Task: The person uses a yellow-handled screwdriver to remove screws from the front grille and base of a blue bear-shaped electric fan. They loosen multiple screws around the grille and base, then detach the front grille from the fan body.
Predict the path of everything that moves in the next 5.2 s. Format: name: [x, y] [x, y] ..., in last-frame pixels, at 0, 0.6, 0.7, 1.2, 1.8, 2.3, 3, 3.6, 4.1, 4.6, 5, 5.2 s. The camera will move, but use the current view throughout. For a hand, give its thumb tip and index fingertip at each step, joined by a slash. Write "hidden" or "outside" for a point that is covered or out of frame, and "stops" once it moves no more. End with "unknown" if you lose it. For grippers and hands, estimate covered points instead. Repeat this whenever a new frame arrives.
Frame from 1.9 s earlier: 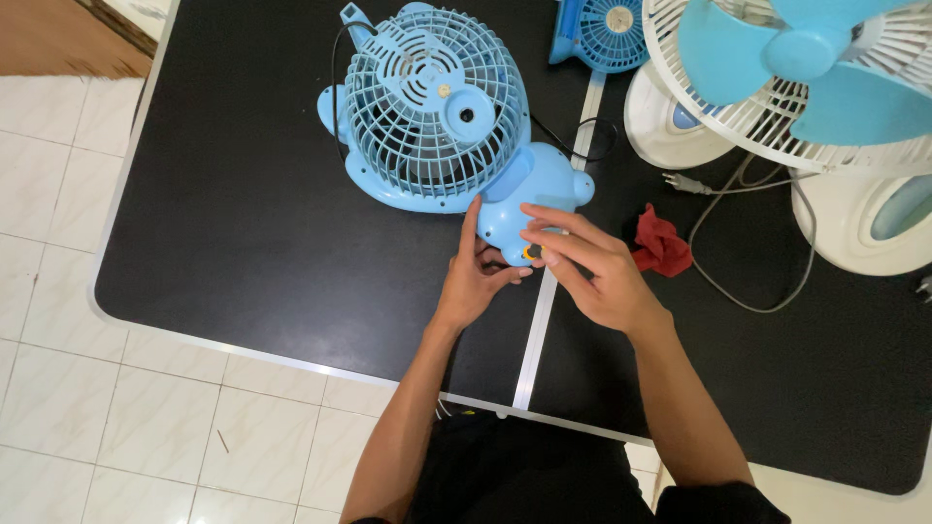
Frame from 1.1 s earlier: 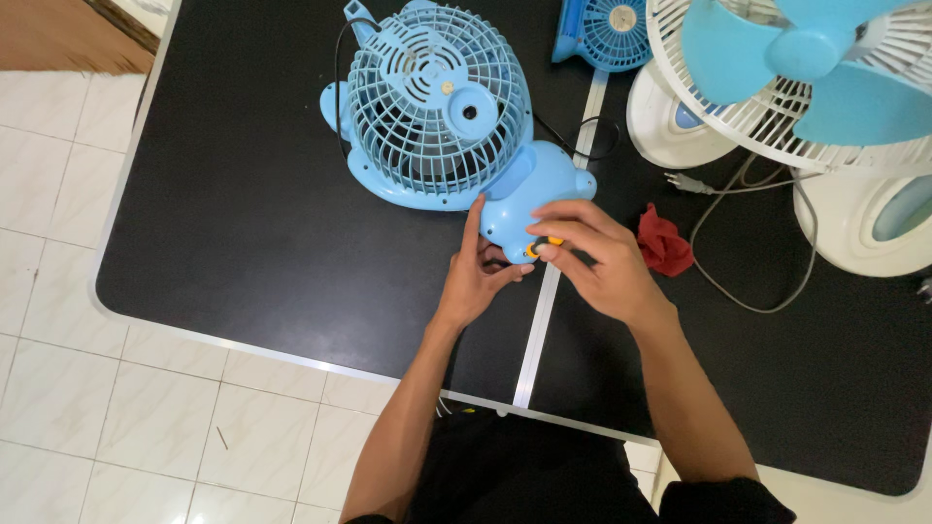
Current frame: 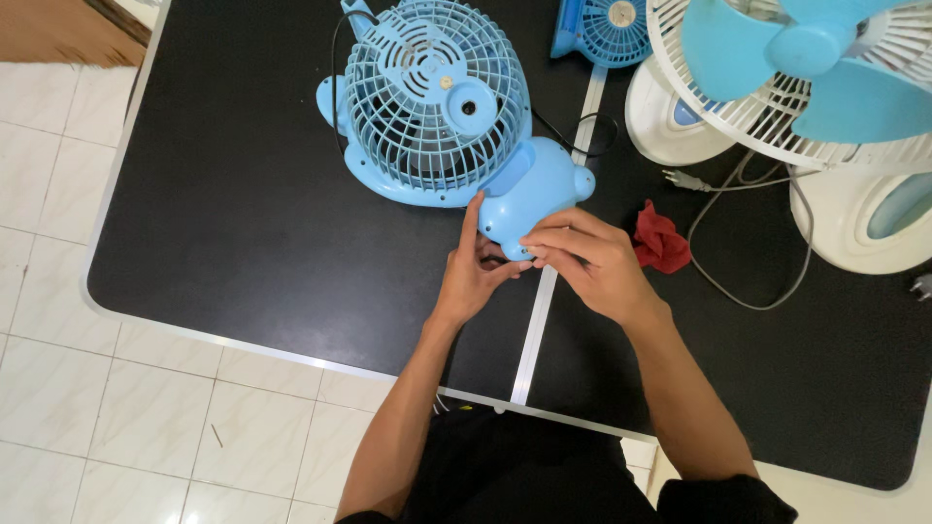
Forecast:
right hand: [534, 250]/[522, 235] [538, 246]/[526, 226] [552, 257]/[532, 238] [547, 252]/[530, 228] [533, 243]/[525, 231] [538, 253]/[525, 227] [534, 251]/[524, 232] [536, 262]/[530, 237] [540, 251]/[534, 226] [540, 246]/[537, 219] [534, 261]/[534, 233] [537, 254]/[535, 221]

